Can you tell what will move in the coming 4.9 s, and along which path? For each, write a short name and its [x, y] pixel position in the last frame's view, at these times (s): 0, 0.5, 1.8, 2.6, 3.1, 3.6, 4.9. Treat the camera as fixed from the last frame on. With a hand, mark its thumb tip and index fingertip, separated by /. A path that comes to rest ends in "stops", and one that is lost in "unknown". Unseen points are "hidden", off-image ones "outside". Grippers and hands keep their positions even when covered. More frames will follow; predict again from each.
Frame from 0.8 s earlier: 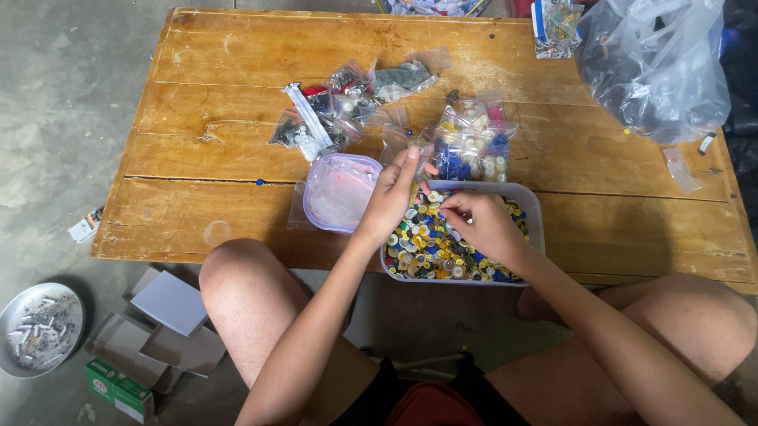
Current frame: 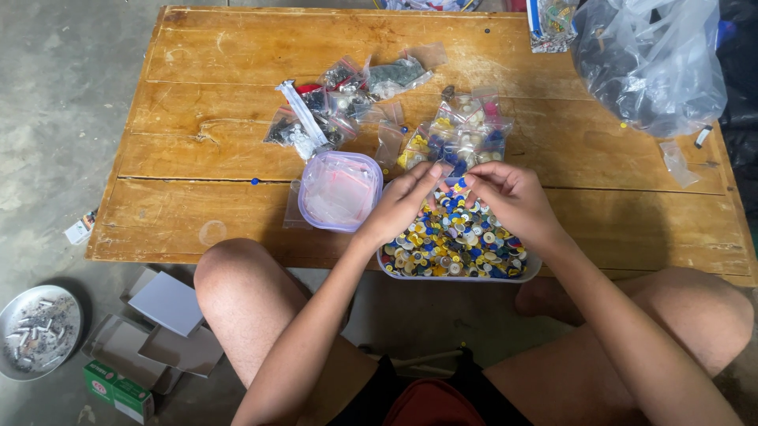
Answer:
small clear zip bag with yellow buttons: [441, 182] [441, 189] [440, 194] [429, 192] [432, 185] [414, 173] [423, 184]
left hand: [436, 165]/[448, 172] [454, 186]/[459, 176] [464, 204]/[461, 178] [430, 165]/[444, 170] [434, 169]/[445, 164] [404, 151]/[426, 156] [417, 165]/[421, 165]
right hand: [468, 181]/[463, 177] [478, 171]/[473, 167] [469, 186]/[457, 184] [449, 241]/[463, 208] [453, 226]/[445, 222] [459, 215]/[451, 207] [442, 226]/[441, 220]

